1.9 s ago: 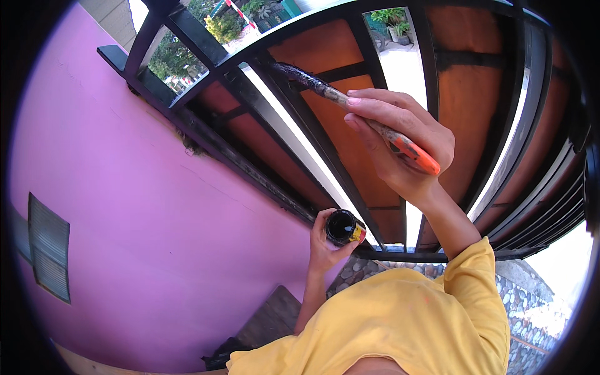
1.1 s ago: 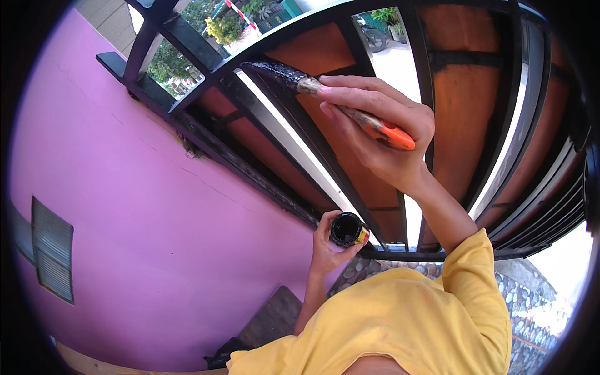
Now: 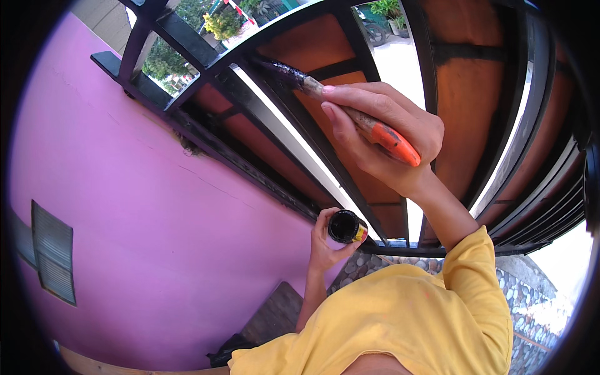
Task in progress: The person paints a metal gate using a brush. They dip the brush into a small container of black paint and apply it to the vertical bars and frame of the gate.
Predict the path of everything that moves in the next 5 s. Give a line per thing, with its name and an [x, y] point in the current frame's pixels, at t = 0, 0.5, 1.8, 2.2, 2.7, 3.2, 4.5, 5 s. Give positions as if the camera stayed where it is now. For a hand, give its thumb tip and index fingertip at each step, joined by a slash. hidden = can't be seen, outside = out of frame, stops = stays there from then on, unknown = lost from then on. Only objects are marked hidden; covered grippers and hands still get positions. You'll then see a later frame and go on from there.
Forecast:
paintbrush with orange-tipped handle: [339, 103] [345, 110] [364, 148] [369, 145] [359, 131] [343, 144] [373, 83] [383, 72]
right hand: [326, 107]/[328, 89] [322, 106]/[327, 91] [351, 147]/[344, 133] [349, 144]/[350, 132] [354, 143]/[346, 124] [342, 140]/[329, 132] [378, 82]/[371, 70] [382, 75]/[378, 58]

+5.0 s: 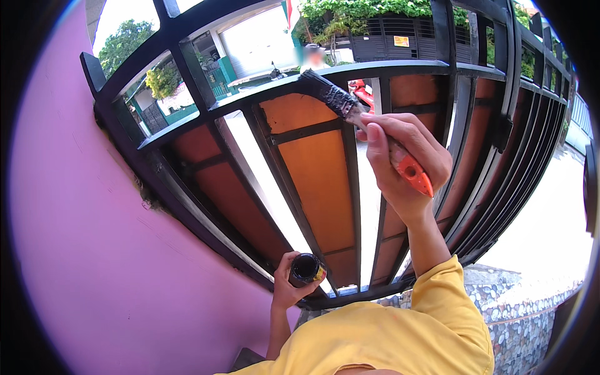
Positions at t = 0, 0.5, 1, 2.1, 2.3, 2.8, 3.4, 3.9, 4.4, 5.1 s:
paintbrush with orange-tipped handle: [370, 127] [458, 137] [422, 128] [519, 108] [516, 82] [507, 88] [497, 75] [508, 3] [501, 21] [514, 9]
small can of black paint: [307, 270] [308, 271] [305, 270] [312, 271] [314, 270] [316, 268] [312, 269] [320, 267] [325, 265] [324, 265]
left hand: [321, 282]/[304, 257] [322, 283]/[308, 256] [321, 282]/[305, 258] [325, 284]/[311, 259] [327, 282]/[313, 257] [328, 280]/[314, 255] [327, 280]/[312, 256] [333, 278]/[319, 255] [335, 278]/[323, 254] [337, 277]/[324, 253]
right hand: [368, 129]/[370, 117] [455, 137]/[464, 125] [417, 120]/[418, 108] [522, 104]/[518, 95] [515, 90]/[516, 72] [512, 97]/[505, 79] [502, 77]/[494, 61] [511, 12]/outside [501, 32]/[492, 14] [524, 11]/[511, 2]

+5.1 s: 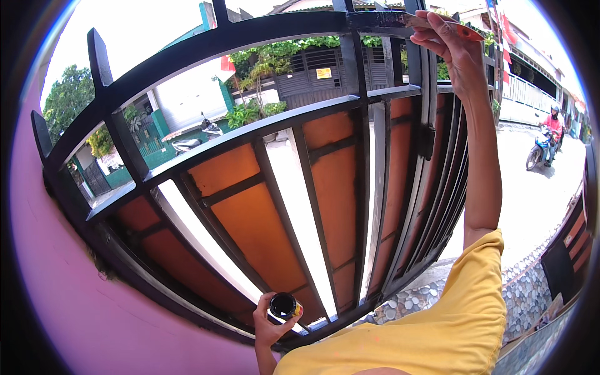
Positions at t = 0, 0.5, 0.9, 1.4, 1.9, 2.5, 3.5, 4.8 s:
paintbrush with orange-tipped handle: [424, 22] [429, 29] [454, 41] [449, 43] [437, 32] [421, 16] [412, 27] [333, 17]
small can of black paint: [284, 307] [283, 307] [282, 309] [283, 308] [285, 306] [287, 308] [283, 307] [271, 314]
left hand: [300, 315]/[281, 296] [299, 316]/[280, 296] [297, 317]/[278, 296] [297, 316]/[278, 295] [299, 316]/[280, 295] [301, 316]/[282, 297] [298, 316]/[278, 296] [288, 323]/[267, 304]
right hand: [434, 21]/[421, 15] [432, 26]/[430, 23] [458, 34]/[454, 31] [463, 38]/[456, 34] [450, 32]/[439, 27] [432, 15]/[424, 8] [425, 25]/[414, 17] [346, 8]/[339, 0]

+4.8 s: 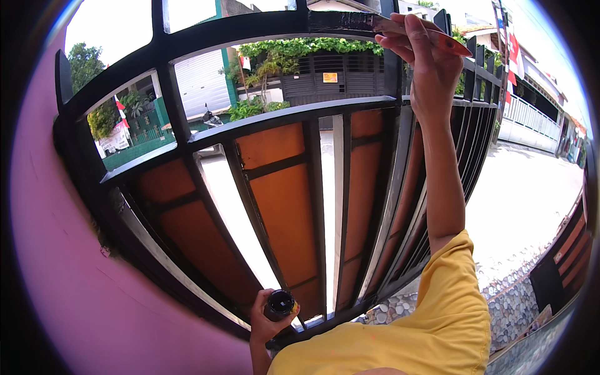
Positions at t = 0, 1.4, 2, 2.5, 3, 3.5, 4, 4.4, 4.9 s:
paintbrush with orange-tipped handle: [392, 28] [444, 121] [386, 178] [391, 164] [378, 229] [378, 193] [386, 229] [386, 220] [369, 246]
small can of black paint: [280, 305] [293, 303] [293, 312] [303, 306] [297, 309] [297, 309] [295, 311] [294, 313] [307, 301]
left hand: [297, 313]/[277, 294] [307, 312]/[291, 294] [308, 319]/[291, 300] [313, 318]/[299, 296] [310, 318]/[294, 298] [312, 318]/[295, 297] [310, 321]/[293, 300] [310, 322]/[293, 301] [319, 311]/[302, 290]
right hand: [405, 24]/[397, 16] [460, 120]/[459, 113] [376, 177]/[383, 176] [386, 153]/[383, 154] [377, 216]/[377, 220] [381, 196]/[382, 194] [383, 219]/[380, 219] [379, 215]/[379, 212] [358, 254]/[362, 245]

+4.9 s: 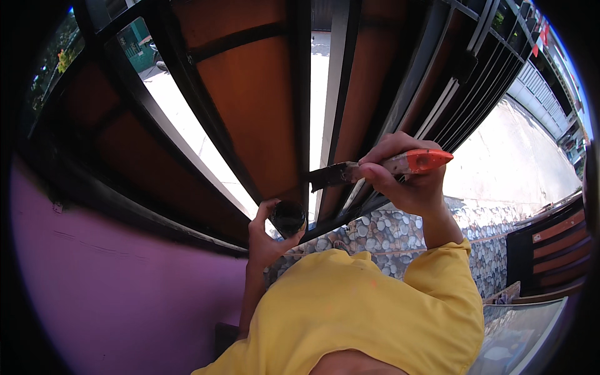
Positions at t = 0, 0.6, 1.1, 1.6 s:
paintbrush with orange-tipped handle: [377, 168] [334, 200] [355, 186] [362, 182]
small can of black paint: [288, 218] [310, 219] [306, 222] [313, 213]
left hand: [302, 232]/[282, 204] [320, 237]/[305, 204] [320, 236]/[302, 207] [327, 225]/[304, 201]
right hand: [360, 176]/[367, 164] [321, 208]/[333, 208] [352, 182]/[350, 187] [364, 191]/[357, 180]

